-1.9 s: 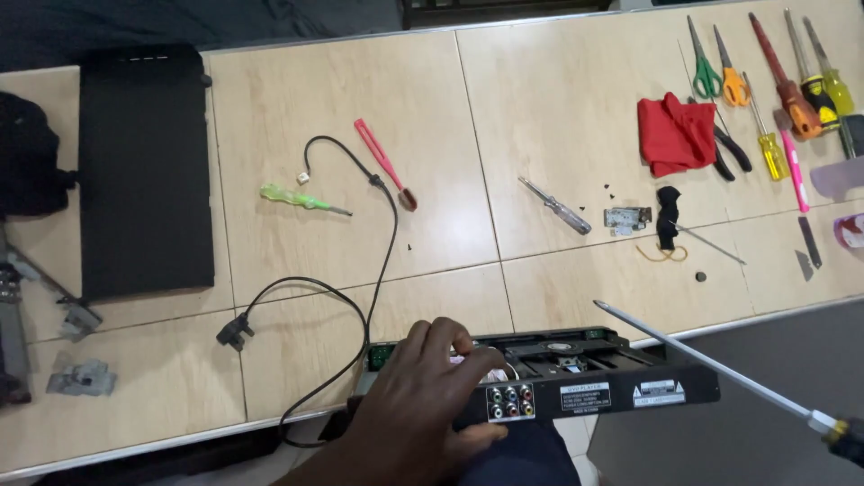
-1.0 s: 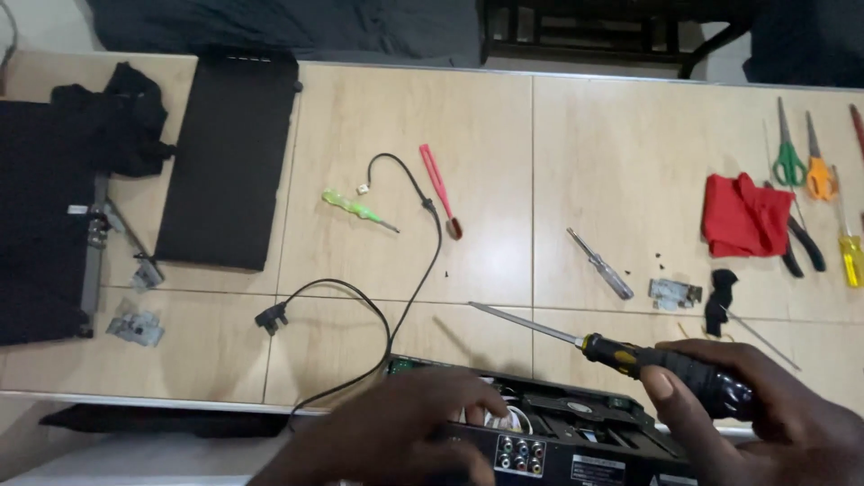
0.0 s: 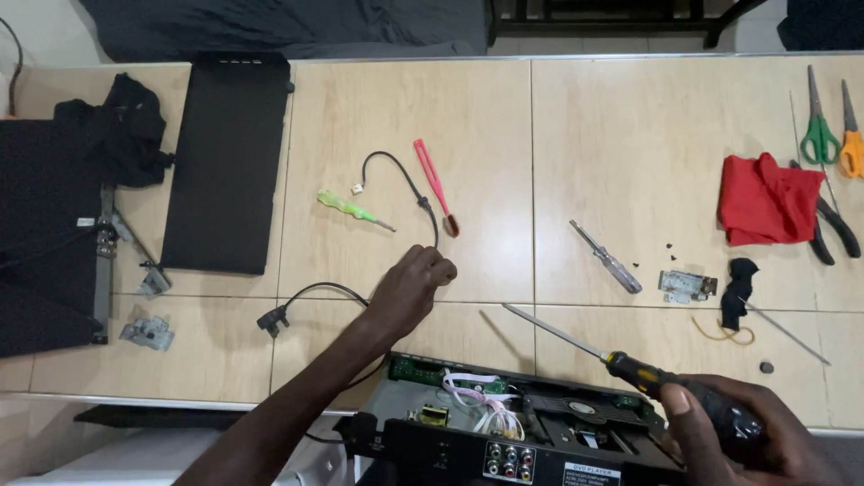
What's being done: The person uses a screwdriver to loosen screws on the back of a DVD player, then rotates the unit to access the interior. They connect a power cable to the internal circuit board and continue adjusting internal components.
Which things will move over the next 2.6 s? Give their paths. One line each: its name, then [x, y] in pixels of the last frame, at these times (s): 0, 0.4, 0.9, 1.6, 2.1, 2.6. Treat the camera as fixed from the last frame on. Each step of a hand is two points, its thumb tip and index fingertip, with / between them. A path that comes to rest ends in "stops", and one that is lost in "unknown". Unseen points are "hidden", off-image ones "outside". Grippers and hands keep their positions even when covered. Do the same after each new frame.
long screwdriver with black and yellow handle: [624, 366] [628, 364] [641, 368] [648, 374] [683, 384] [667, 400]
left hand: [423, 280]/[447, 280] [441, 273]/[445, 270] [418, 272]/[434, 263] [416, 263]/[435, 257] [464, 283]/[469, 279] [480, 319]/[487, 299]
right hand: [667, 386]/[681, 388] [679, 384]/[695, 388] [696, 390]/[705, 394] [706, 403]/[718, 402] [768, 412]/[728, 451] [768, 422]/[727, 409]

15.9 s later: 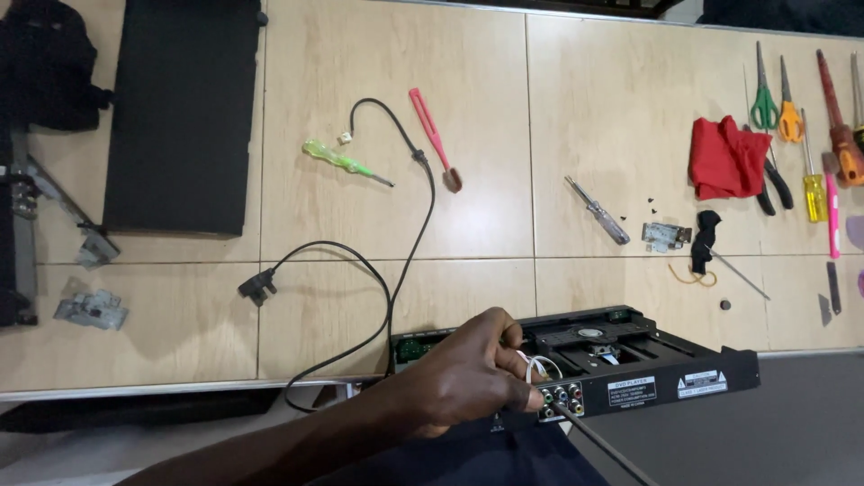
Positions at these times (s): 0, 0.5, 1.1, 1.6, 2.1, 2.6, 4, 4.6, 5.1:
open black DVD player: [567, 367] [568, 373] [575, 371] [573, 365] [590, 369] [518, 384] [529, 319] [527, 312] [535, 320]
long screwdriver with black and yellow handle: hidden hidden [825, 394] [777, 346] [783, 300] stops
left hand: [537, 403]/[522, 354] [541, 412]/[528, 363] [538, 393]/[557, 368] [537, 389]/[561, 374] [530, 392]/[542, 363] [422, 365]/[411, 333] [411, 367]/[423, 321] [432, 365]/[429, 332] [497, 368]/[500, 361]

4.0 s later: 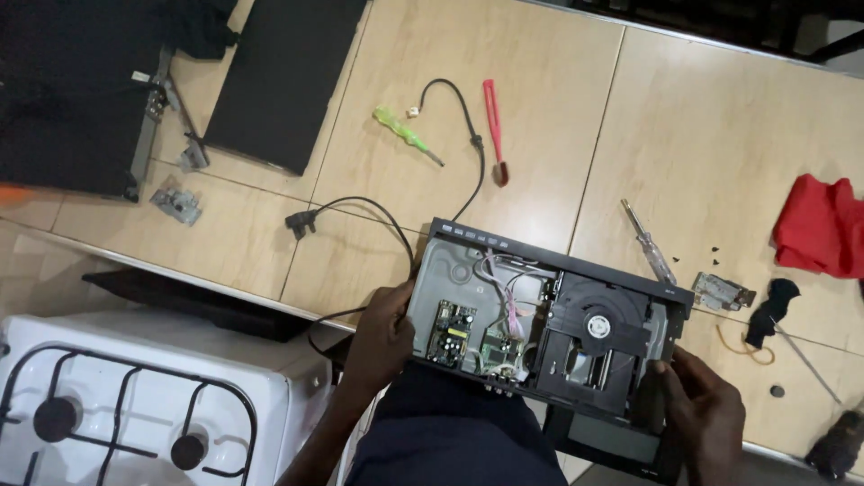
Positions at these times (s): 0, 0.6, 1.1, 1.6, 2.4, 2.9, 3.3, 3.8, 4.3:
left hand: [406, 321]/[431, 285] [424, 325]/[429, 291] [490, 354]/[494, 349] [485, 361]/[486, 350] [501, 363]/[503, 358] [543, 333]/[562, 301] [535, 328]/[566, 302] [530, 328]/[566, 304] [529, 328]/[568, 296]
right hand: [661, 366]/[664, 347] [660, 369]/[675, 350] [569, 373]/[572, 362] [514, 378]/[513, 359] [565, 404]/[564, 384] [667, 375]/[672, 355] [650, 366]/[659, 344] [649, 362]/[660, 342] [650, 356]/[656, 341]

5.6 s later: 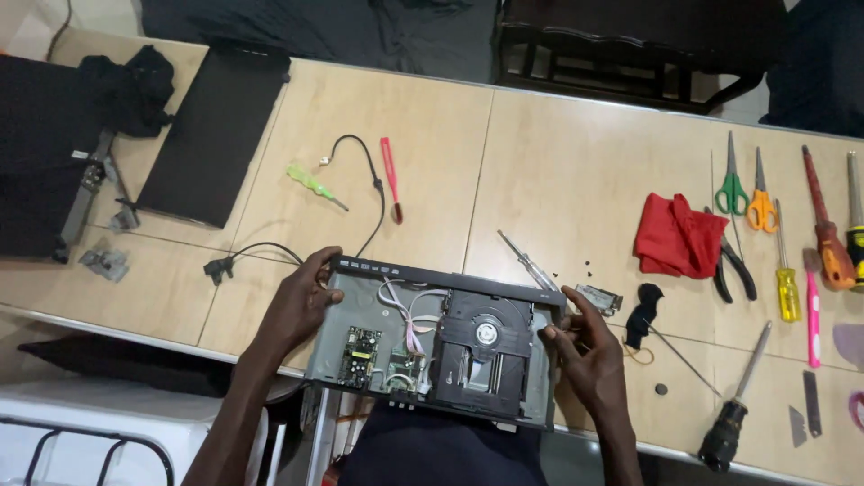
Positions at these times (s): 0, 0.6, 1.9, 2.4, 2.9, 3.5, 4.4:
open black DVD player: [439, 342] [441, 349] [466, 329] [354, 320] [422, 314] [453, 317] [454, 312]
left hand: [334, 294]/[342, 252] [339, 251]/[324, 274] [302, 267]/[323, 243] [251, 320]/[285, 248] [245, 321]/[273, 266] [298, 319]/[308, 249] [253, 287]/[262, 196]
right hand: [547, 332]/[562, 290] [554, 317]/[557, 291] [574, 312]/[577, 297] unknown

